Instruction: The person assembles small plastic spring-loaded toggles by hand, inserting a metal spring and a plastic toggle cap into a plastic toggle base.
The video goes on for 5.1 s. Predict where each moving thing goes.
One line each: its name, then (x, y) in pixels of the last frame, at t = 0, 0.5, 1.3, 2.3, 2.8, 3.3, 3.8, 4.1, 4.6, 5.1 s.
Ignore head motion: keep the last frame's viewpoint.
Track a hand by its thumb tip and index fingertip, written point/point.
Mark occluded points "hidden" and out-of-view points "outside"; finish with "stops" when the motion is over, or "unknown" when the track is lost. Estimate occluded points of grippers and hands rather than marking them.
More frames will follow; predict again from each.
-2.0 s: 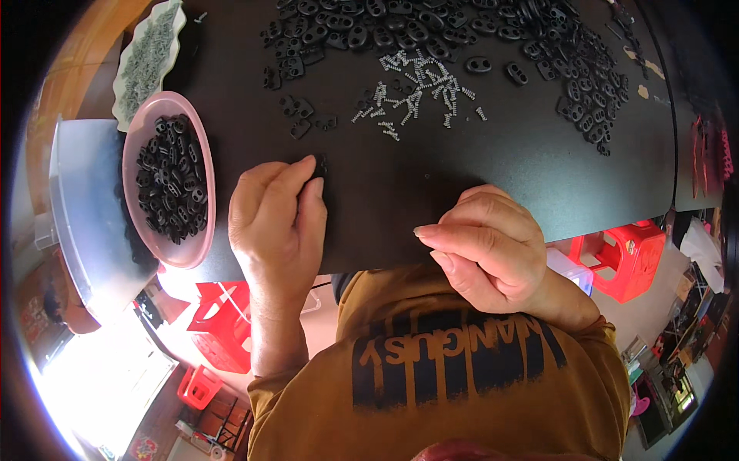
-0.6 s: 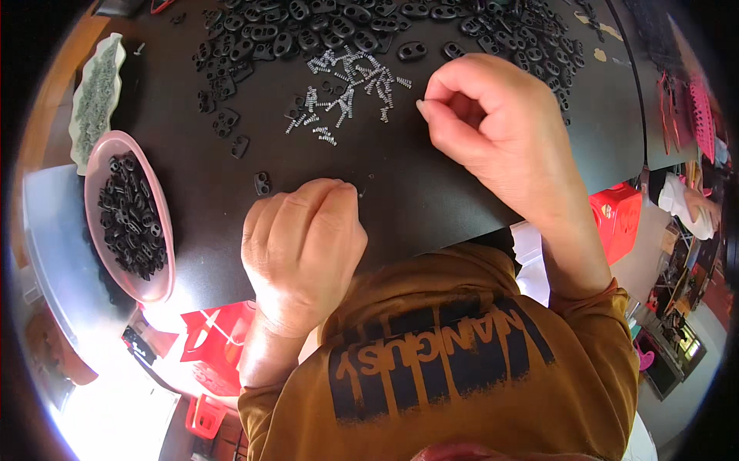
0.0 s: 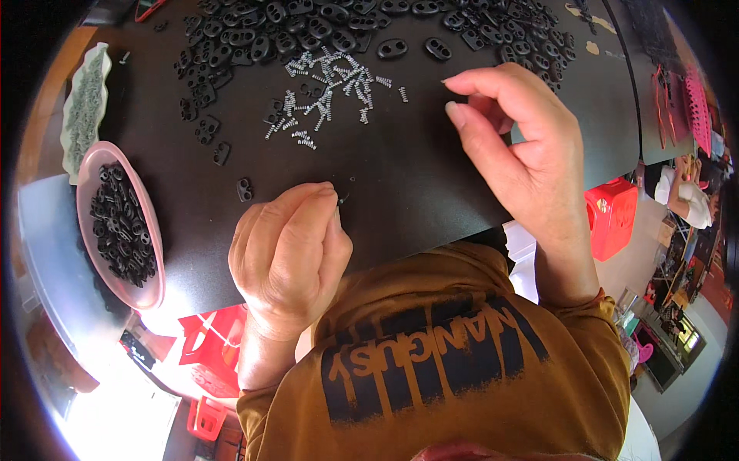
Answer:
small metal spring: (403, 93) (402, 94) (438, 111) (414, 108) (400, 139) (386, 170) (385, 164) (384, 160) (393, 169) (412, 169)
small metal spring: hidden hidden hidden hidden hidden hidden hidden hidden (384, 170) (402, 169)
left hand: (322, 207)/(328, 194) (327, 205)/(333, 195) (324, 208)/(332, 196) (340, 186)/(342, 162) (377, 161)/(373, 128) (355, 201)/(363, 177) (379, 185)/(383, 169) (374, 175)/(366, 162) (376, 181)/(369, 163) (387, 175)/(382, 162)
right hand: (467, 110)/(460, 85) (422, 98)/(416, 84) (475, 84)/(456, 61) (433, 109)/(420, 67) (400, 131)/(381, 94) (479, 155)/(477, 125) (453, 160)/(451, 147) (429, 172)/(417, 147) (398, 188)/(402, 170) (414, 182)/(429, 169)

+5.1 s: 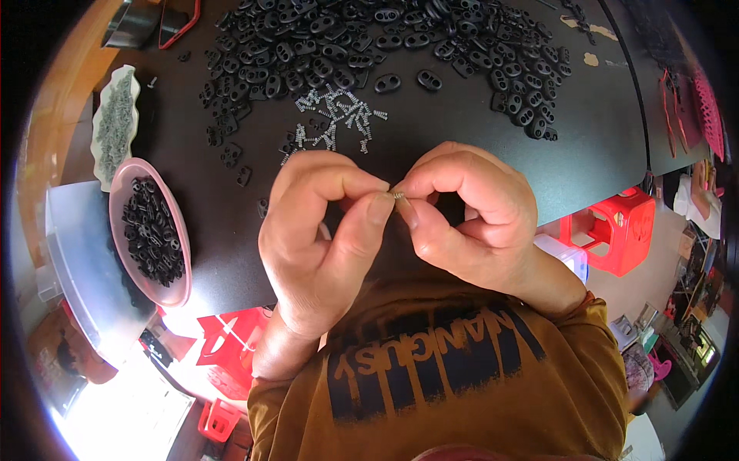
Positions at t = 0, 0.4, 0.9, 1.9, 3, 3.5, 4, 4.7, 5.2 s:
small metal spring: (397, 195) (397, 193) (389, 181) hidden hidden (378, 267) (378, 265) hidden hidden
small metal spring: (390, 195) (393, 196) (348, 182) hidden hidden hidden hidden hidden hidden
black plastic toggle insert: (354, 191) (354, 191) (354, 191) (354, 191) hidden (364, 259) stops
left hand: (379, 199)/(373, 189) (378, 200)/(378, 189) (340, 198)/(338, 186) (373, 256)/(377, 262) (362, 290)/(361, 278) (360, 273)/(343, 244) (366, 277)/(351, 251) (360, 269)/(344, 247) (360, 266)/(346, 255)
right hand: (401, 206)/(411, 195) (407, 209)/(412, 202) (410, 189)/(415, 183) (401, 262)/(394, 251) (422, 261)/(414, 256) (404, 267)/(386, 261) (401, 266)/(381, 260) (393, 264)/(375, 255) (387, 263)/(379, 256)

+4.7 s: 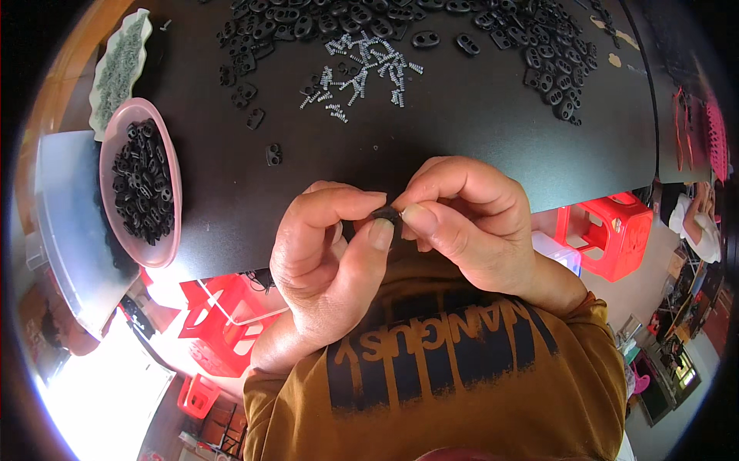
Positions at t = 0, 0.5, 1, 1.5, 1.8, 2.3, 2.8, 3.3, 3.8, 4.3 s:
small metal spring: hidden hidden hidden (395, 206) (391, 208) (384, 210) (385, 212) (411, 208) (413, 204) (390, 203)
black plastic toggle insert: (387, 216) (387, 219) (389, 219) (379, 206) (355, 213) (369, 212) (371, 215) (395, 210) (401, 202) (380, 201)
bunch of black toggle shells: hidden hidden hidden hidden (560, 95) (547, 91) (535, 89) (493, 83) (496, 84) (499, 88)
left hand: (380, 228)/(368, 197) (378, 225)/(371, 206) (378, 224)/(381, 207) (374, 222)/(367, 199) (364, 222)/(351, 205) (367, 223)/(357, 206) (368, 223)/(357, 208) (387, 219)/(381, 204) (388, 216)/(386, 199) (368, 214)/(368, 201)
right hand: (421, 222)/(402, 211) (412, 222)/(404, 213) (408, 223)/(402, 217) (404, 232)/(396, 201) (387, 220)/(379, 211) (539, 111)/(555, 101) (536, 104)/(545, 89) (498, 139)/(499, 123) (495, 139)/(484, 123) (500, 150)/(492, 123)

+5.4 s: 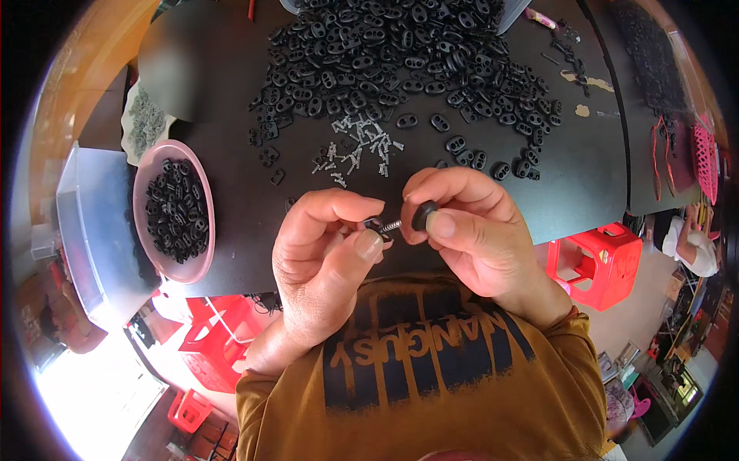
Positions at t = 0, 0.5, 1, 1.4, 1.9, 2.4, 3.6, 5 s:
small metal spring: (391, 226) (396, 231) (410, 228) (411, 229) hidden hidden hidden hidden
black plastic toggle insert: (375, 226) (382, 232) (395, 230) (398, 230) (395, 225) (395, 230) (392, 235) (404, 234)
black oval toggle shell: (424, 216) (425, 224) (430, 213) (427, 218) (411, 222) (406, 222) (396, 233) (409, 233)
left hand: (371, 240)/(367, 206) (373, 243)/(372, 211) (386, 245)/(386, 213) (394, 244)/(396, 213) (390, 240)/(389, 211) (387, 248)/(382, 208) (393, 250)/(377, 211) (398, 254)/(396, 217)
right hand: (438, 224)/(413, 188) (443, 237)/(428, 208) (447, 232)/(438, 204) (436, 235)/(429, 199) (426, 237)/(415, 207) (426, 235)/(405, 207) (417, 239)/(401, 220) (414, 253)/(407, 219)

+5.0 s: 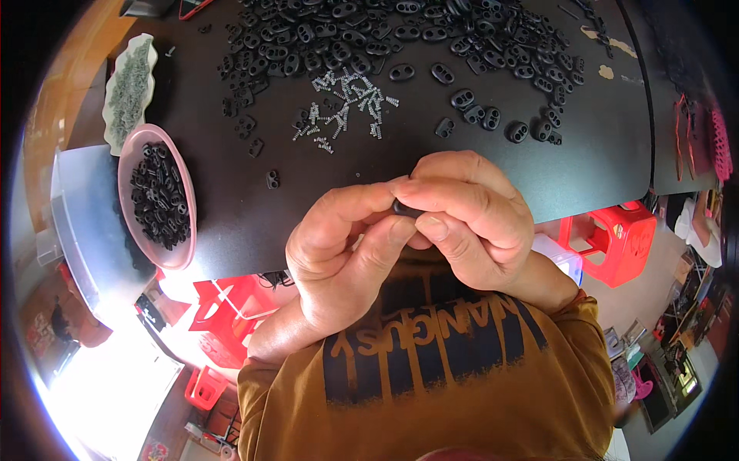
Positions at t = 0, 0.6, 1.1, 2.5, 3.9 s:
black plastic toggle insert: (401, 209) (386, 200) (145, 197) hidden hidden
black oval toggle shell: (408, 207) (393, 200) (147, 197) hidden hidden
left hand: (395, 232)/(390, 188) (380, 222)/(376, 183) (139, 252)/(159, 180) (415, 193)/(411, 180) (393, 228)/(389, 221)
right hand: (414, 232)/(402, 191) (402, 221)/(383, 177) (416, 220)/(400, 187) (428, 266)/(427, 254) (424, 140)/(431, 136)

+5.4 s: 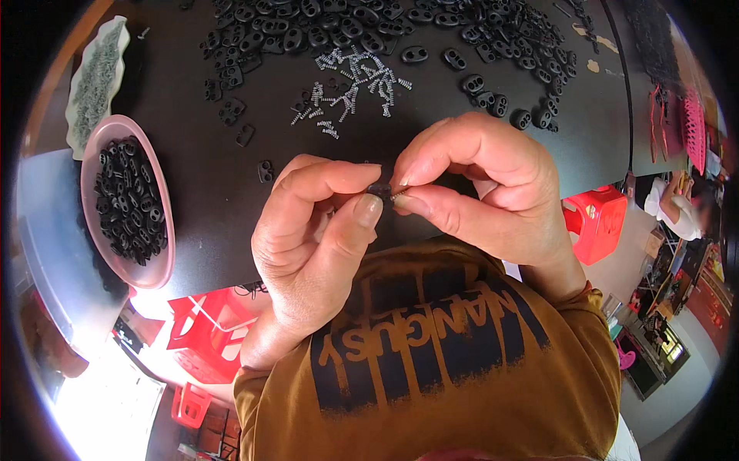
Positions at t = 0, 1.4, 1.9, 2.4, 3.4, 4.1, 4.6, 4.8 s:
black plastic toggle insert: (379, 191) (377, 189) (358, 185) (368, 188) (394, 198) (395, 202) (403, 206) (400, 204)
small metal spring: (395, 197) (390, 195) (376, 189) (386, 190) (414, 194) hidden hidden hidden
black oval toggle shell: (454, 59) (454, 59) (454, 59) (453, 60) (441, 179) (416, 196) (415, 189) (411, 187)
left hand: (370, 207)/(367, 176) (374, 207)/(368, 180) (357, 200)/(351, 162) unknown
right hand: (416, 198)/(413, 176) (407, 205)/(402, 181) (432, 183)/(437, 150) (461, 69)/(467, 58) (468, 183)/(429, 141) (435, 212)/(416, 174) (440, 207)/(419, 165) (436, 208)/(417, 165)

